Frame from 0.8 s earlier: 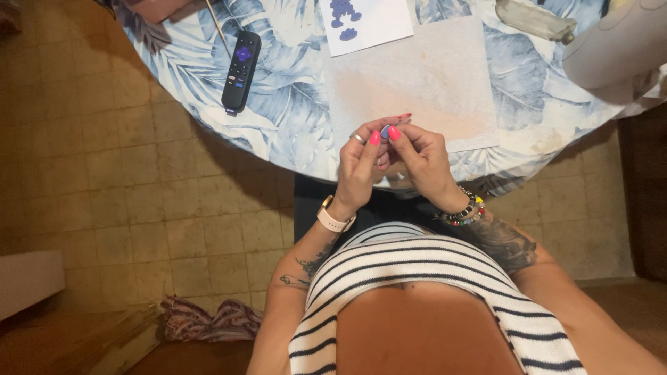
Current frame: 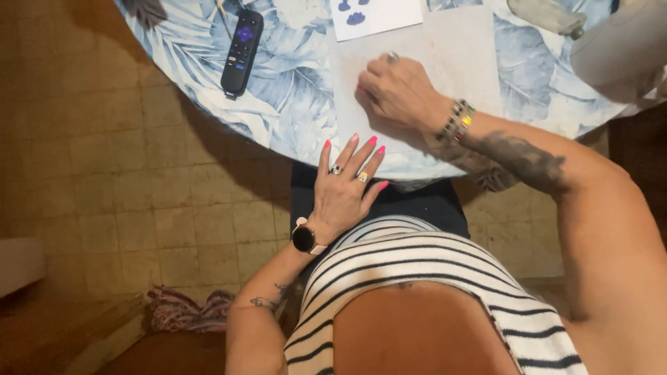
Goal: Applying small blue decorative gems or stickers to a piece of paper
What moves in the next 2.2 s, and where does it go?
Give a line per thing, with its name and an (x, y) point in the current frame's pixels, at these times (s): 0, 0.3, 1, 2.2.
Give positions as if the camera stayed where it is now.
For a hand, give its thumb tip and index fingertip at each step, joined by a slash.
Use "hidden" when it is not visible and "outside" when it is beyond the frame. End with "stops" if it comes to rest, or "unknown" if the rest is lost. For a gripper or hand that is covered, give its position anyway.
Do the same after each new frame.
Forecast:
left hand: (386, 180)/(384, 151) (387, 183)/(382, 148) (400, 145)/(397, 111) (382, 182)/(378, 144)
right hand: (357, 87)/(374, 91) (359, 87)/(373, 96) (394, 127)/(389, 145) (390, 132)/(395, 129)

